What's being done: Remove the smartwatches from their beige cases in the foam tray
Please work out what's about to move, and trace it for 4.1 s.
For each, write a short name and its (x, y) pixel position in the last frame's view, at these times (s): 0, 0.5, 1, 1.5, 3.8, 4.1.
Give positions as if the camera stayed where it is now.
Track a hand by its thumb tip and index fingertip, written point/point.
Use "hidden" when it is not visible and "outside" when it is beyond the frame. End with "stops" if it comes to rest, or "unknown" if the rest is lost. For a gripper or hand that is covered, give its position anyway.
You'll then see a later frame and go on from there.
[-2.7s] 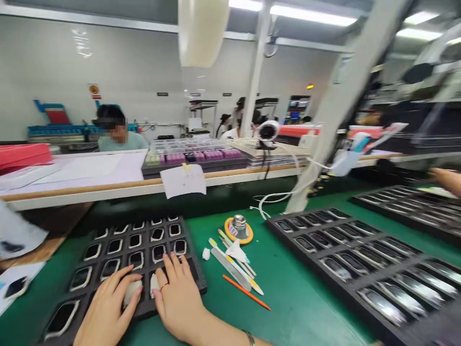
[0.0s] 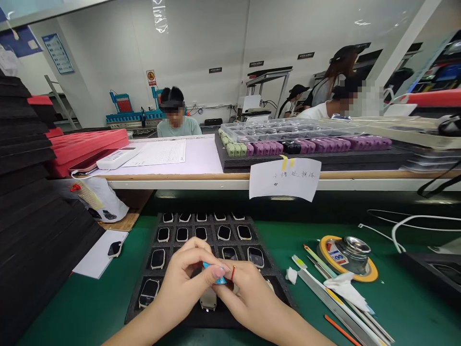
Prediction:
small blue packet: (215, 274) (216, 286) (223, 270) (216, 297) hidden (191, 297)
left hand: (222, 266)/(224, 270) (215, 256)/(221, 271) (215, 259)/(219, 266) (224, 265)/(218, 283) unknown
right hand: (210, 276)/(220, 294) (213, 284)/(210, 294) (206, 281)/(237, 284) (221, 279)/(247, 299) (224, 271)/(243, 301) (228, 265)/(243, 293)

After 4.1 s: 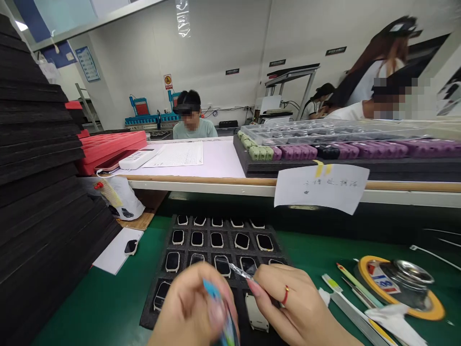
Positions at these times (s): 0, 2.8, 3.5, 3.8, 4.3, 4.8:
left hand: (225, 306)/(227, 306) (181, 200)/(177, 195) unknown

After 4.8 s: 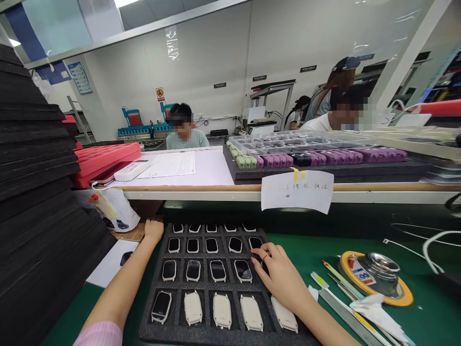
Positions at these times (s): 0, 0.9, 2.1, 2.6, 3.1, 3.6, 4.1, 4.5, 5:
beige smartwatch: (265, 267) (265, 267) (268, 269) (245, 268) (244, 269) (253, 294) (253, 296) (264, 303) (262, 309)
beige smartwatch: (243, 271) (243, 271) (243, 271) (242, 274) (243, 277) (241, 284) (242, 292) (252, 300) (249, 305)
beige smartwatch: (161, 307) (161, 307) hidden hidden (220, 263) (218, 275) (232, 289) (240, 297) (237, 301)
beige smartwatch: (218, 270) (218, 270) (218, 270) (221, 269) (224, 273) (213, 284) (223, 291) (229, 298) (225, 300)
left hand: (166, 223)/(163, 217) (172, 266)/(169, 273) (220, 263)/(221, 262) (230, 271)/(219, 258) (233, 268)/(228, 267) (228, 257)/(231, 262) (229, 258)/(250, 275) (229, 259)/(254, 278) (278, 344)/(249, 279)
right hand: (255, 255)/(251, 253) (264, 253)/(264, 262) (255, 264)/(259, 263) (237, 266)/(239, 263) (241, 275)/(242, 266) (241, 297)/(240, 271) (234, 312)/(223, 250) (230, 318)/(229, 247) (231, 321)/(232, 248)

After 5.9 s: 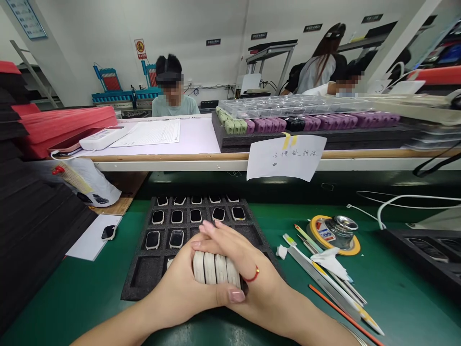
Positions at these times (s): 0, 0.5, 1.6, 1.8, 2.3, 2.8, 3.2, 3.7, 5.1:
beige smartwatch: (233, 273) (238, 283) (242, 277) (243, 276) (246, 275) (244, 278) (240, 280) (234, 275) (232, 273)
beige smartwatch: (221, 270) (227, 280) (230, 272) (231, 272) (233, 272) (231, 275) (227, 270) (222, 277) (220, 267)
beige smartwatch: (210, 268) (215, 281) (217, 270) (219, 270) (221, 268) (218, 265) (214, 268) (210, 282) (209, 264)
beige smartwatch: (199, 267) (203, 285) (205, 269) (206, 271) (208, 265) (206, 265) (202, 270) (198, 284) (198, 264)
left hand: (246, 293)/(226, 244) (240, 289)/(242, 261) (245, 293)/(231, 245) (252, 306)/(234, 244) (220, 274)/(231, 243) (229, 268)/(229, 241) (239, 281)/(228, 238) (242, 297)/(226, 248) (245, 290)/(235, 247)
right hand: (205, 291)/(207, 225) (232, 273)/(204, 219) (207, 289)/(216, 215) (207, 295)/(216, 214) (213, 288)/(218, 211) (212, 283)/(218, 212) (209, 287)/(215, 218) (256, 288)/(237, 208) (207, 276)/(211, 217)

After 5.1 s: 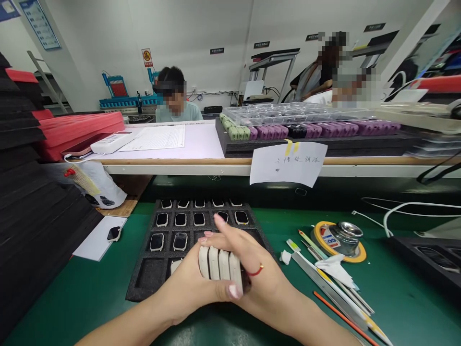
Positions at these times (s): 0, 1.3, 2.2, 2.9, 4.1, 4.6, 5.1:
beige smartwatch: (236, 272) (222, 265) (220, 264) (221, 259) (228, 221) (224, 238) (224, 238)
beige smartwatch: (225, 266) (207, 264) (205, 263) (208, 260) (193, 235) (207, 241) (216, 256)
beige smartwatch: (214, 263) (199, 262) (197, 261) (199, 261) (190, 244) (196, 248) (203, 260)
beige smartwatch: (204, 262) (192, 258) (191, 255) (191, 257) (186, 250) (190, 253) (196, 263)
left hand: (248, 288)/(239, 248) (205, 241)/(236, 255) (205, 239)/(231, 243) (206, 239)/(223, 240) (194, 220)/(200, 223) (197, 219)/(214, 230) (207, 228)/(219, 248)
right hand: (212, 276)/(216, 218) (220, 281)/(218, 237) (271, 243)/(277, 220) (255, 284)/(228, 276) (228, 230)/(224, 214) (225, 241)/(220, 223) (230, 250)/(230, 259)

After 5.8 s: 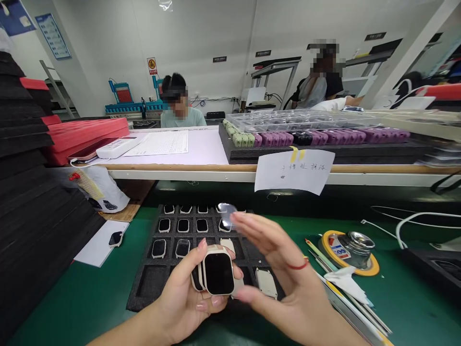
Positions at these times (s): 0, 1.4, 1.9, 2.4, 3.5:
beige smartwatch: (219, 273) (239, 251) (253, 246) stops
beige smartwatch: (203, 274) (209, 261) (214, 256) (223, 273) (220, 270)
beige smartwatch: (196, 278) (199, 270) (199, 263) (206, 281) (204, 280)
left hand: (209, 236)/(230, 254) (213, 239)/(218, 248) (204, 230)/(226, 245) (213, 237)/(232, 261) (212, 241)/(231, 261)
right hand: (236, 280)/(241, 225) (239, 261)/(234, 233) (253, 234)/(245, 226) (236, 263)/(236, 272) (229, 294)/(219, 275)

